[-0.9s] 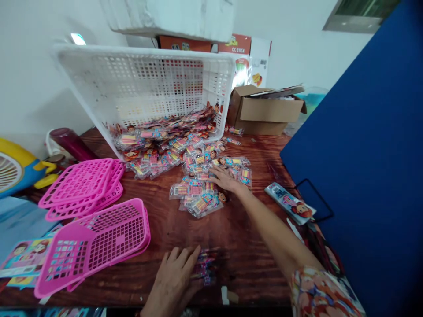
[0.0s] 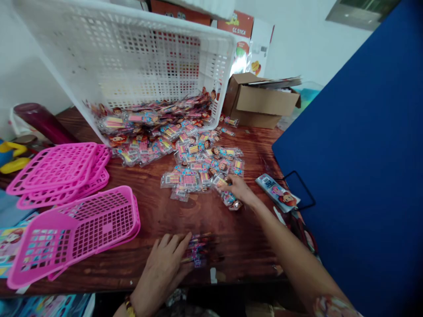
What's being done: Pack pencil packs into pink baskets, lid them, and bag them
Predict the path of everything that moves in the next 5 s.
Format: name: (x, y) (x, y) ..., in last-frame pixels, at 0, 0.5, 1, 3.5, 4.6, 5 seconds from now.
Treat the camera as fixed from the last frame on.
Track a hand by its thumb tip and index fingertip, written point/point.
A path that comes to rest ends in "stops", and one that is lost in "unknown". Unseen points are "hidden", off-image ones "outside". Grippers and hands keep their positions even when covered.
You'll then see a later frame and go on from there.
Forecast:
small bunch of yellow pencil packs: (223, 188) (235, 189) (248, 190) (235, 191) (250, 193) (224, 221)

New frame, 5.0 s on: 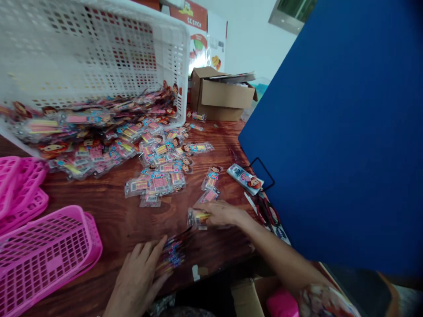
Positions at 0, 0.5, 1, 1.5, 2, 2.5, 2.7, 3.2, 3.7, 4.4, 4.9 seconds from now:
small bunch of yellow pencil packs: (201, 217) (226, 201) (227, 187) (212, 184) (212, 185) (156, 231) (158, 235) hidden hidden hidden hidden
small bunch of pink pencil packs: hidden hidden hidden hidden hidden hidden hidden hidden hidden (193, 178) (203, 193)
left hand: (165, 264)/(167, 238) (165, 265)/(167, 239) (167, 265)/(168, 237) (166, 264)/(168, 236) (167, 268)/(167, 242) (170, 271)/(168, 247) (170, 272)/(166, 252) (168, 263)/(159, 236) (171, 266)/(168, 228) stops
right hand: (209, 223)/(197, 209) (222, 203)/(229, 194) (226, 196)/(224, 184) (216, 178)/(207, 178) (216, 186)/(212, 182) (166, 237)/(156, 224) (168, 238)/(154, 226) (170, 236)/(158, 235) (165, 178)/(162, 171) (187, 181)/(186, 176) (199, 190)/(196, 181)

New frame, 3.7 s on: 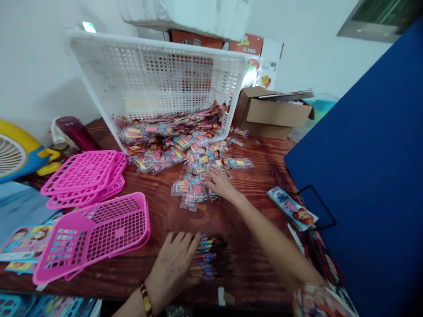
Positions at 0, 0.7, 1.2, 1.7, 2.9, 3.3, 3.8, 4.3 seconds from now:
small bunch of pink pencil packs: hidden (230, 192) (238, 211) (232, 207) (231, 208) (232, 208) (229, 208) (196, 229)
left hand: (200, 277)/(202, 236) (200, 276)/(201, 236) (199, 274)/(201, 235) (200, 275)/(201, 235) (201, 277)/(201, 235) (200, 274)/(201, 235) (202, 279)/(204, 237) (206, 287)/(205, 243)
right hand: (205, 186)/(202, 180) (223, 195)/(223, 189) (234, 206)/(231, 196) (235, 209)/(236, 205) (240, 210)/(234, 204) (244, 203)/(237, 204) (233, 214)/(228, 206) (205, 238)/(198, 232)

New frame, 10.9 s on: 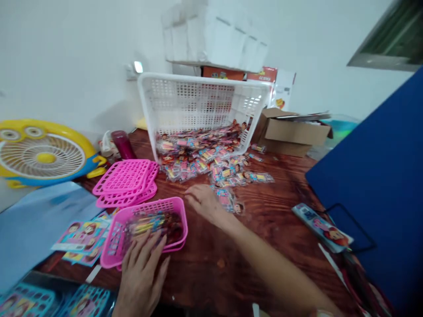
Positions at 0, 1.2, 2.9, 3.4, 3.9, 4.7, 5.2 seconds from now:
pink plastic basket: (145, 232) (143, 222) stops
handful of loose pencil packs: hidden (245, 135) (230, 132) (230, 134) (251, 153) (263, 203) (269, 215)
left hand: (163, 256)/(167, 235) (224, 232)/(227, 219) unknown
right hand: (187, 200)/(184, 196) (255, 210)/(256, 200) (234, 133)/(229, 125) (231, 134)/(233, 134) (258, 160)/(259, 158) (267, 218)/(256, 212) (268, 252)/(270, 226)

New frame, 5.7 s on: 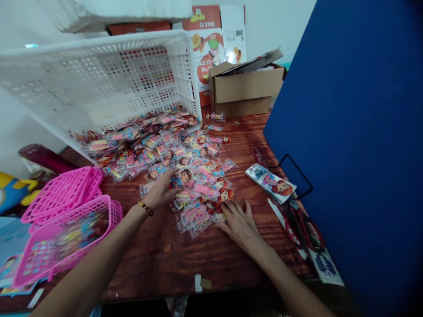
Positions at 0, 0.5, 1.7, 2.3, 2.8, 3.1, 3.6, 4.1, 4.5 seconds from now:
handful of loose pencil packs: (204, 195) (198, 195) (198, 203) hidden hidden hidden hidden hidden hidden
pink cartoon pencil packs: hidden hidden (199, 217) (194, 227) (165, 213) (159, 222) (173, 215) (173, 215) (190, 226)
pink cartoon pencil pack: hidden hidden hidden hidden hidden hidden hidden (195, 196) (189, 214)
left hand: (180, 184)/(178, 168) (184, 184)/(186, 172) (179, 221)/(178, 207) (182, 236)/(189, 229) (151, 214)/(154, 204) (148, 224)/(153, 221) (154, 237)/(159, 228) (172, 230)/(173, 223) (174, 228)/(177, 225)
right hand: (218, 220)/(218, 205) (205, 194)/(206, 183) unknown

